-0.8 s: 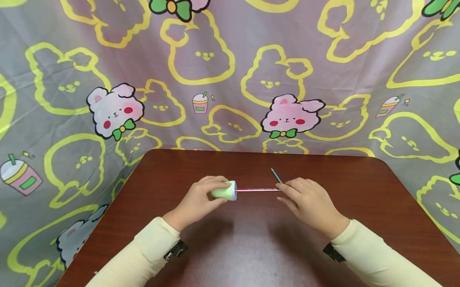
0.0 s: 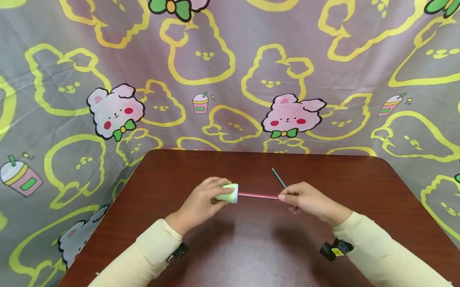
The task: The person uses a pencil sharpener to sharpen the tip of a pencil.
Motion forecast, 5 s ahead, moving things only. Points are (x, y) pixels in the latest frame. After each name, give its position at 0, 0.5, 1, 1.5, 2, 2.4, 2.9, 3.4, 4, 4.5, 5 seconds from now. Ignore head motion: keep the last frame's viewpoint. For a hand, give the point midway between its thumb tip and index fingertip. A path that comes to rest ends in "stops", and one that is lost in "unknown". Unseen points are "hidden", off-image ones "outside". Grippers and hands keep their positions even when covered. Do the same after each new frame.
right hand: (278, 201) (278, 192) (278, 208) (276, 191) (275, 205) (273, 195) (279, 198) (274, 198) (274, 203) (273, 194) (275, 196)

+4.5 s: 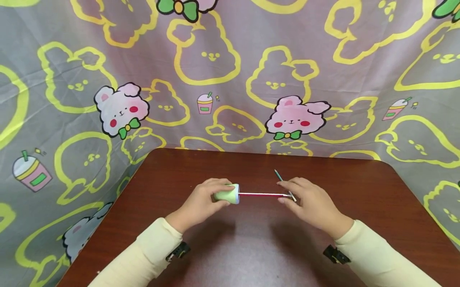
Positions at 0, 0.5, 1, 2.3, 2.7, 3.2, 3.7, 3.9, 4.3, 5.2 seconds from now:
right hand: (276, 195) (278, 197) (276, 200) (276, 192) (276, 198) (276, 194) (279, 198) (278, 208) (275, 193) (275, 196)

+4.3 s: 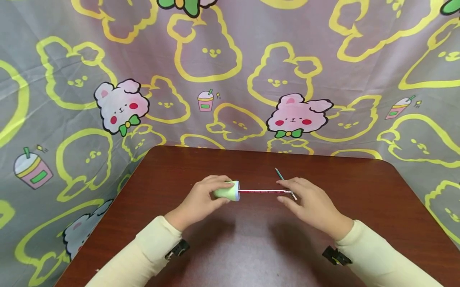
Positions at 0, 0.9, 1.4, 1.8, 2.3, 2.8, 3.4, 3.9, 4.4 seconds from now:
light green pencil sharpener: (227, 191) (226, 191) (226, 193) (229, 193) (230, 194) (232, 195) (220, 184) stops
red striped pencil: (262, 191) (261, 192) (261, 192) (262, 197) (263, 199) (265, 201) (268, 192) (269, 191) (267, 189)
left hand: (231, 194) (230, 194) (230, 195) (232, 196) (233, 198) (235, 199) (222, 189) stops
right hand: (276, 193) (276, 195) (281, 191) (278, 202) (278, 204) (280, 206) (289, 202) (288, 202) (284, 203)

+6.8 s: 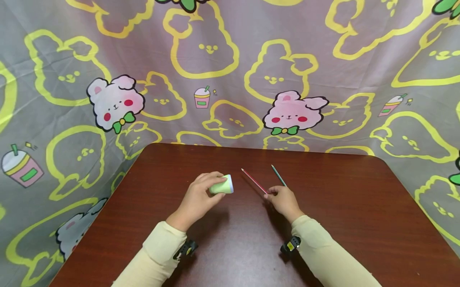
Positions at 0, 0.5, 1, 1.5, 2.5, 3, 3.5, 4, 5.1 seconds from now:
right hand: (266, 195) (265, 195) (264, 195) (262, 197) (261, 199) (262, 196) (265, 194) (273, 192) (286, 186)

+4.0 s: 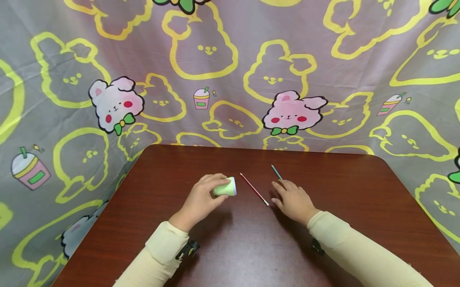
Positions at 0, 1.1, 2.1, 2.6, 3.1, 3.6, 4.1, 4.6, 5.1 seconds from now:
right hand: (273, 192) (286, 186) (288, 188) (289, 190) (290, 190) (291, 190) (292, 184) (295, 183) (296, 183)

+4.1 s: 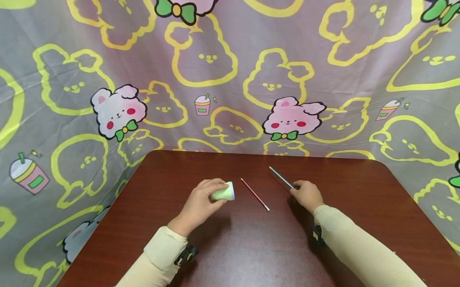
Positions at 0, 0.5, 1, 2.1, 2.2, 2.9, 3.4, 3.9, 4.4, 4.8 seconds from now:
light green pencil sharpener: (223, 192) (223, 191) (222, 191) (225, 195) (225, 195) (228, 197) (231, 198) (232, 200) stops
blue striped pencil: (284, 180) (283, 180) (281, 181) (276, 193) (274, 194) (270, 198) (268, 200) (264, 200) stops
left hand: (227, 195) (226, 195) (226, 194) (229, 197) (230, 198) (233, 200) (234, 201) (235, 204) stops
right hand: (293, 188) (295, 187) (296, 187) (291, 197) (291, 198) (288, 200) (285, 201) (278, 200) stops

